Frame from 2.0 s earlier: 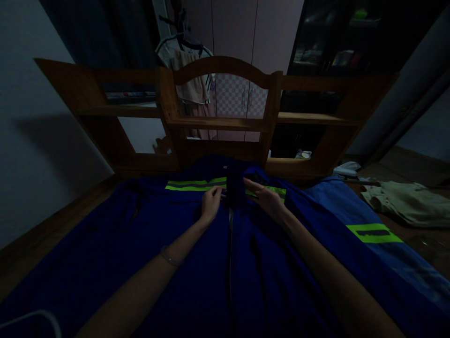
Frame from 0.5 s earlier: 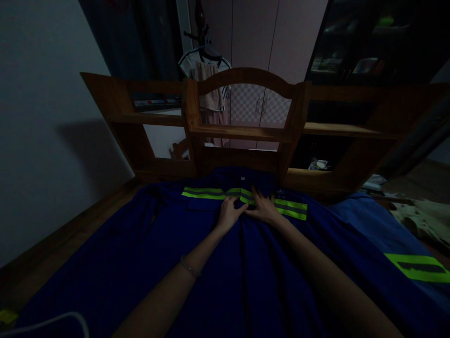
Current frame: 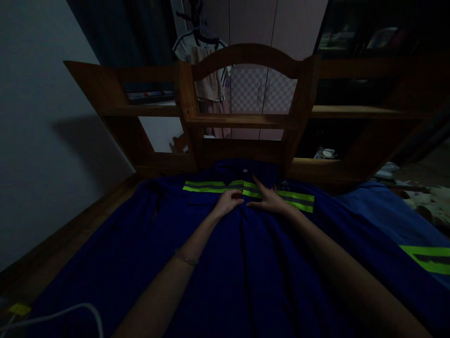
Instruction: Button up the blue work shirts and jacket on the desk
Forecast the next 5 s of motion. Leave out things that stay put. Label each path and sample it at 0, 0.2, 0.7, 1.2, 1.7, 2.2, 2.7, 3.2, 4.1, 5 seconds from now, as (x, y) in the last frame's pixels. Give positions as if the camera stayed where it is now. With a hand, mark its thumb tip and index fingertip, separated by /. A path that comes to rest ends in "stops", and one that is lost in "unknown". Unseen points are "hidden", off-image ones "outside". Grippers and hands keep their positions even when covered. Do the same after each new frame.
dark blue work shirt with reflective stripes: (244, 238) (245, 238) (253, 234) (250, 232) (251, 237) (248, 241) (245, 239) stops
left hand: (245, 200)/(244, 194) (249, 195)/(247, 191) (258, 183)/(258, 182) (239, 186)/(243, 188) (245, 196)/(247, 195) (241, 196)/(245, 196) (238, 195)/(242, 193) (237, 195)/(241, 192) (238, 196)/(241, 193) (239, 194)/(237, 190)
right hand: (249, 205)/(255, 176) (250, 203)/(256, 175) (266, 186)/(267, 168) (257, 197)/(253, 193) (255, 198)/(250, 194) (252, 190)/(248, 187) (246, 194)/(242, 192) (246, 196)/(241, 193) (245, 197)/(243, 197) (246, 202)/(240, 199)

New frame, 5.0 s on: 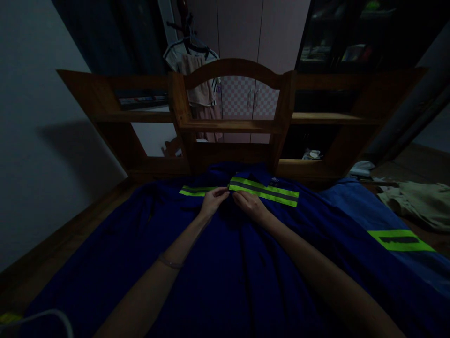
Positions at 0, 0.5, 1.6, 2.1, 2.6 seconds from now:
dark blue work shirt with reflective stripes: (237, 235) (237, 235) (237, 240) (240, 251) (242, 253)
left hand: (230, 193)/(229, 189) (229, 193)/(229, 191) (235, 206)/(232, 191) (229, 202)/(233, 197) (231, 209)/(235, 203)
right hand: (237, 200)/(231, 198) (236, 200)/(230, 197) (239, 192)/(243, 188) (247, 243)/(246, 221) (248, 240)/(246, 242)

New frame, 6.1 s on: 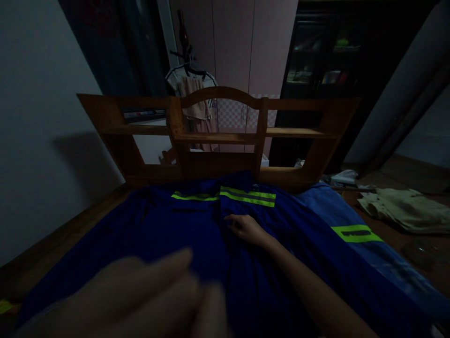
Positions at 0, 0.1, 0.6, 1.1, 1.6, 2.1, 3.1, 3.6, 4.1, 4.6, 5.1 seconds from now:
dark blue work shirt with reflective stripes: (228, 244) (230, 244) (229, 240) (223, 233) stops
right hand: (233, 227)/(226, 219) (233, 226)/(226, 219) (236, 215)/(233, 213) (231, 216)/(227, 215) (228, 217)/(226, 216) (227, 218)/(225, 215) (222, 215)/(225, 216) (224, 216)/(225, 216) stops

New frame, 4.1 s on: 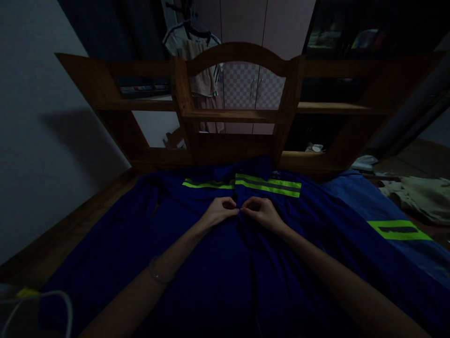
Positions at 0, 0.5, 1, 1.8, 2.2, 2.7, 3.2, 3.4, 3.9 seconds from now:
left hand: (239, 211)/(237, 209) (240, 215)/(239, 212) (240, 214)/(237, 215) (239, 213)/(234, 216) (239, 213)/(236, 214) (240, 212)/(239, 210) (241, 213)/(241, 211) (241, 213)/(241, 211) (243, 212)/(247, 201)

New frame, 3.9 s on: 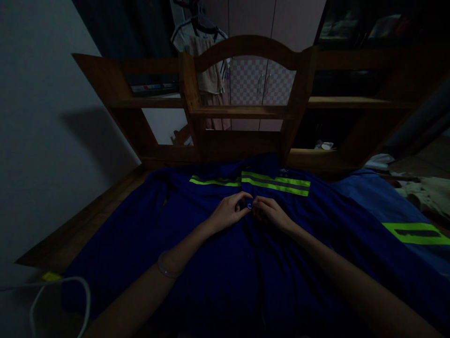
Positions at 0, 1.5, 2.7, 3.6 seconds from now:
left hand: (250, 209)/(254, 198) (250, 212)/(250, 201) (248, 205)/(248, 200) (242, 197)/(243, 199)
right hand: (255, 203)/(255, 211) (257, 198)/(257, 217) (251, 212)/(249, 205) (254, 211)/(253, 210)

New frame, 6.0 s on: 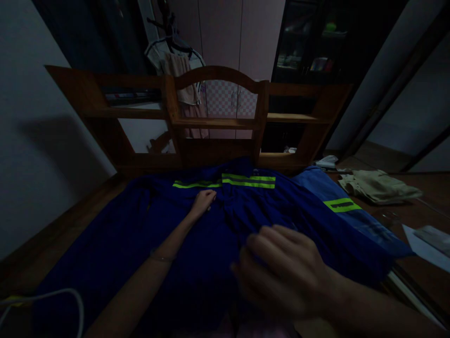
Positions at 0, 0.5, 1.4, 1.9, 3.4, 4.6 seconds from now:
left hand: (217, 194)/(216, 200) (229, 244)/(231, 241) (233, 243)/(230, 243) (233, 237)/(232, 236) (232, 238)/(232, 236) (232, 242)/(232, 238)

